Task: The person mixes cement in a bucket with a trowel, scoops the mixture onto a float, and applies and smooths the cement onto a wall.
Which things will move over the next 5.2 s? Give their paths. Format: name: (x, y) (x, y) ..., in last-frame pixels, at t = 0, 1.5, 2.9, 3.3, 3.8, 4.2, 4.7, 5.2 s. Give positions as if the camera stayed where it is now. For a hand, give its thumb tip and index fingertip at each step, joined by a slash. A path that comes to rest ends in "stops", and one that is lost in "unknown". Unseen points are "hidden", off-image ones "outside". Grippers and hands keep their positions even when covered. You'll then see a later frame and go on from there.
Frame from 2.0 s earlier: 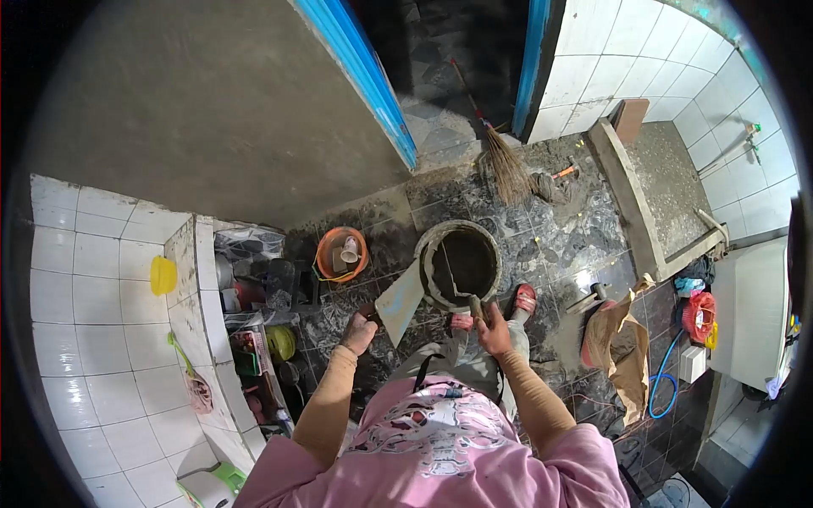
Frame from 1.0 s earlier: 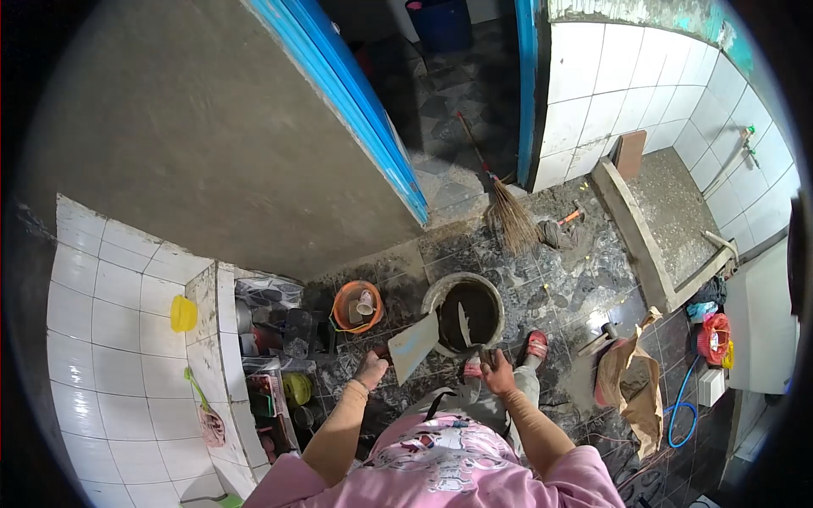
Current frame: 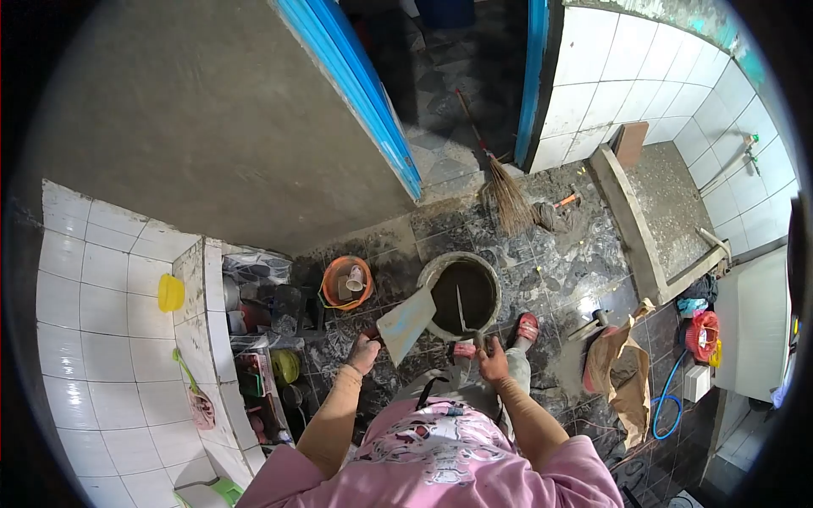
rectangular plastering float with blue handle: (405, 325) (385, 341) (380, 344) (375, 340) (388, 323) (398, 300) (413, 287) (446, 268)
pointed trowel with wooden handle: (465, 321) (458, 306) (464, 304) (449, 314) (461, 298) (466, 299) (470, 310) (489, 300)
gray cement mixing bucket: (461, 295) (461, 295) (461, 295) (461, 295) (461, 295) (461, 295) (471, 299) (496, 295)
left hand: (380, 344)/(391, 331) (366, 355)/(372, 349) (360, 354)/(360, 341) (354, 359)/(354, 343) (390, 330)/(392, 327) (410, 314)/(410, 316) (432, 304)/(424, 305) (467, 298)/(459, 298)
right hand: (481, 350)/(495, 334) (465, 326)/(467, 318) (475, 317)/(478, 312) (464, 335)/(463, 328) (466, 323)/(468, 317) (469, 319)/(469, 317) (487, 327)/(484, 323) (491, 336)/(493, 334)

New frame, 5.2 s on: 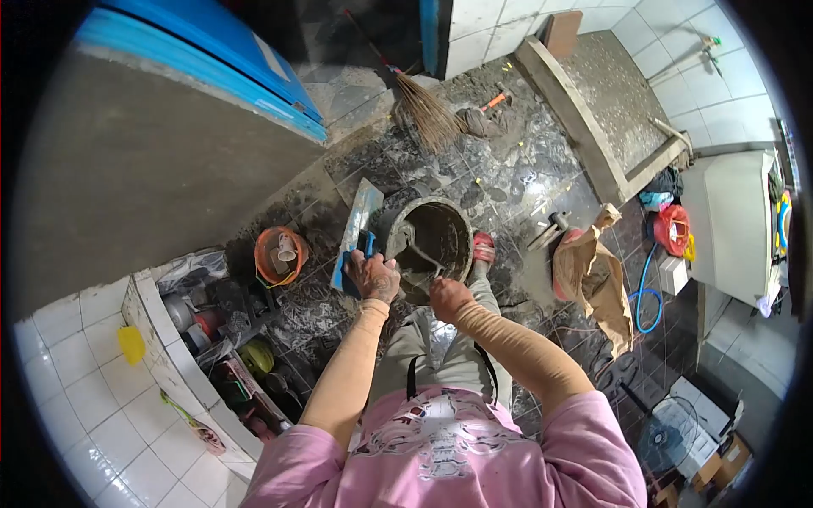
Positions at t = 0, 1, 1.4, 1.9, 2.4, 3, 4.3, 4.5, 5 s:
pointed trowel with wooden handle: (422, 254) (412, 255) (407, 273) (441, 242) (416, 270) (440, 248) (426, 257) (450, 231) (411, 272)
gray cement mixing bucket: (428, 246) (418, 252) (415, 245) (429, 256) (430, 263) (425, 257) (428, 241) (429, 253) (425, 251)
left hand: (392, 264)/(383, 266) (375, 272)/(365, 274) (372, 267)/(360, 273) (387, 272)/(377, 273) (386, 278)/(375, 280) (379, 270)/(369, 271) (381, 255)/(369, 262) (387, 268)/(376, 269) (381, 270)/(370, 276)
right hand: (435, 297)/(437, 292) (435, 293)/(436, 281) (439, 297)/(436, 294) (444, 271)/(447, 262) (426, 292)/(433, 291) (440, 280)/(443, 266) (467, 280)/(464, 272) (463, 260)/(463, 251) (435, 298)/(428, 291)

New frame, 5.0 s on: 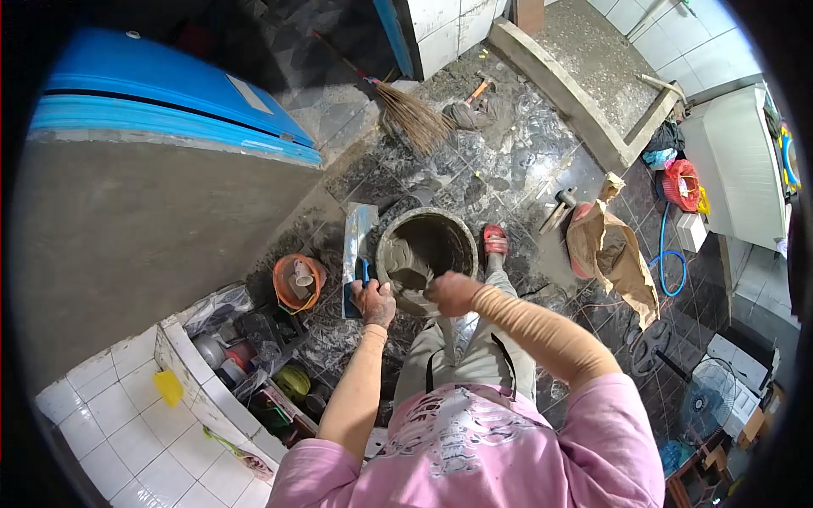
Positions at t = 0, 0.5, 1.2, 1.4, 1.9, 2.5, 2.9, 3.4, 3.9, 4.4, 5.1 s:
pointed trowel with wooden handle: (415, 282) (442, 266) (437, 256) (432, 245) (435, 253) (433, 269) (423, 269) (420, 286) (431, 252) (434, 272) (446, 273)
right hand: (442, 304)/(436, 297) (446, 301)/(448, 293) (453, 273)/(457, 263) (440, 279)/(441, 265) (464, 273)/(465, 270) (448, 310)/(446, 294) (442, 288)/(443, 279) (436, 314)/(435, 307) (443, 289)/(440, 269) (475, 293)/(465, 281) (475, 296)/(466, 281)

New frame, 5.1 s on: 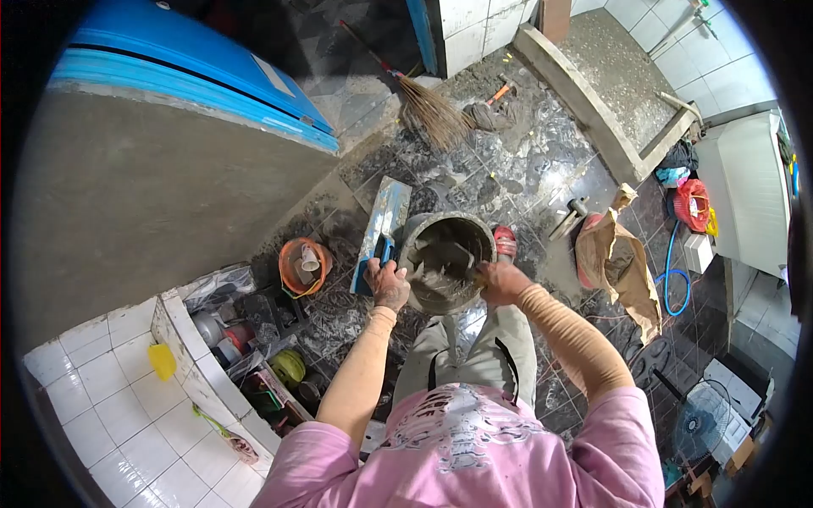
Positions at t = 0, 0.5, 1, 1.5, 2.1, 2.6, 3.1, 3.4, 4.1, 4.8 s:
rectangular plastering float with blue handle: (380, 235) (382, 233) (379, 234) (386, 229) (394, 235) (376, 249) (369, 247) (349, 256) (332, 299) (394, 326)
pointed trowel with wooden handle: (457, 263) (448, 273) (447, 273) (458, 268) (475, 256) (428, 272) (424, 277) (422, 276) (413, 320) (385, 387)
gray cement mixing bucket: (446, 262) (450, 256) (446, 254) (452, 256) (458, 260) (443, 263) (435, 261) (414, 256) stops
left hand: (404, 273)/(395, 274) (405, 269)/(397, 270) (403, 266)/(394, 270) (411, 265)/(402, 268) (421, 271)/(411, 273) (400, 277)/(391, 280) (391, 276)/(383, 279) (373, 273)/(369, 276) (325, 321)/(343, 311) (399, 349)/(409, 338)
right hand: (485, 288)/(477, 272) (477, 302)/(479, 294) (473, 304)/(471, 292) (482, 299)/(483, 291) (489, 290)/(487, 277) (461, 310)/(451, 289) (446, 331)/(441, 312) (455, 335)/(448, 318) (467, 384)/(459, 366) (438, 432)/(442, 412)

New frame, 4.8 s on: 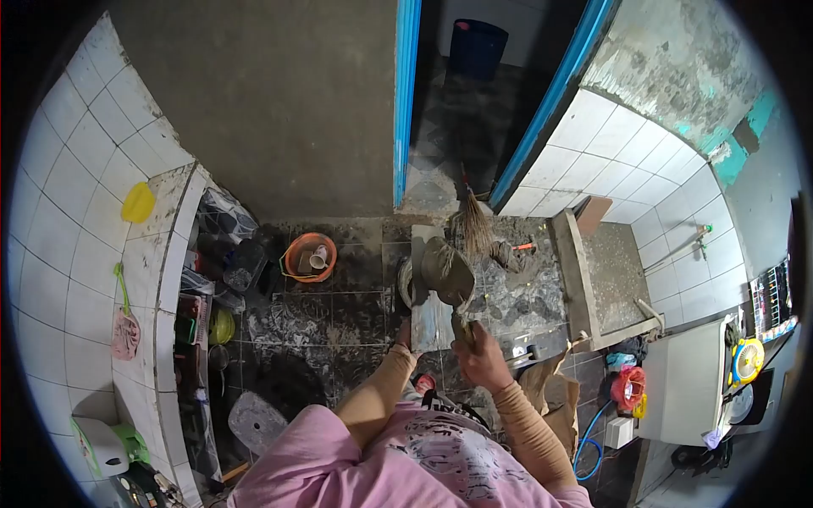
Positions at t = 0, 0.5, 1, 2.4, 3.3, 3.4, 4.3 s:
rectangular plastering float with blue handle: (431, 291) (416, 275) (410, 257) (375, 234) (384, 237) (376, 239) (202, 277)
pointed trowel with wooden handle: (450, 284) (436, 290) (431, 286) (456, 261) (438, 259) (454, 270) hidden
left hand: (419, 311)/(433, 306) (407, 302)/(422, 294) (399, 281)/(414, 271) (359, 231)/(382, 205) (354, 245)/(383, 223) (348, 247)/(376, 223) (199, 299)/(208, 274)
right hand: (458, 344)/(468, 329) (448, 356)/(458, 333) (447, 352)/(455, 327) (507, 299)/(496, 283) (522, 279)/(504, 285) (534, 286)/(517, 291) (430, 288)/(437, 279)

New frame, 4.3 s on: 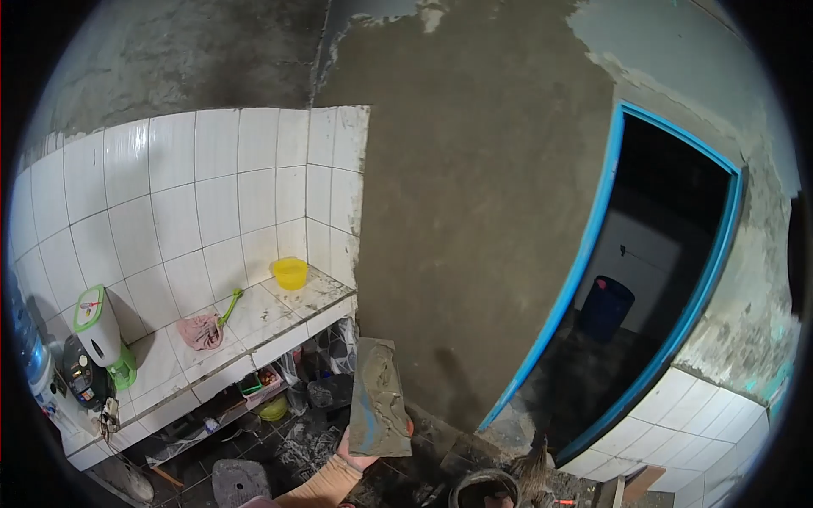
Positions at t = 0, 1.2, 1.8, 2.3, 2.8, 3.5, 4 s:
rectangular plastering float with blue handle: (379, 399) (341, 262) (308, 246) (309, 207) (317, 150) (341, 87) (317, 88)
left hand: (364, 407)/(384, 400) (336, 275)/(345, 269) (304, 260)/(310, 255) (310, 220)/(313, 214) (322, 160)/(322, 159) (343, 96)/(345, 92) (298, 110)/(298, 105)
right hand: (486, 496)/(494, 492) (387, 339)/(387, 330) (370, 302)/(371, 298) (303, 229)/(300, 218) (326, 167)/(320, 157) (346, 94)/(344, 89) (318, 99)/(317, 93)

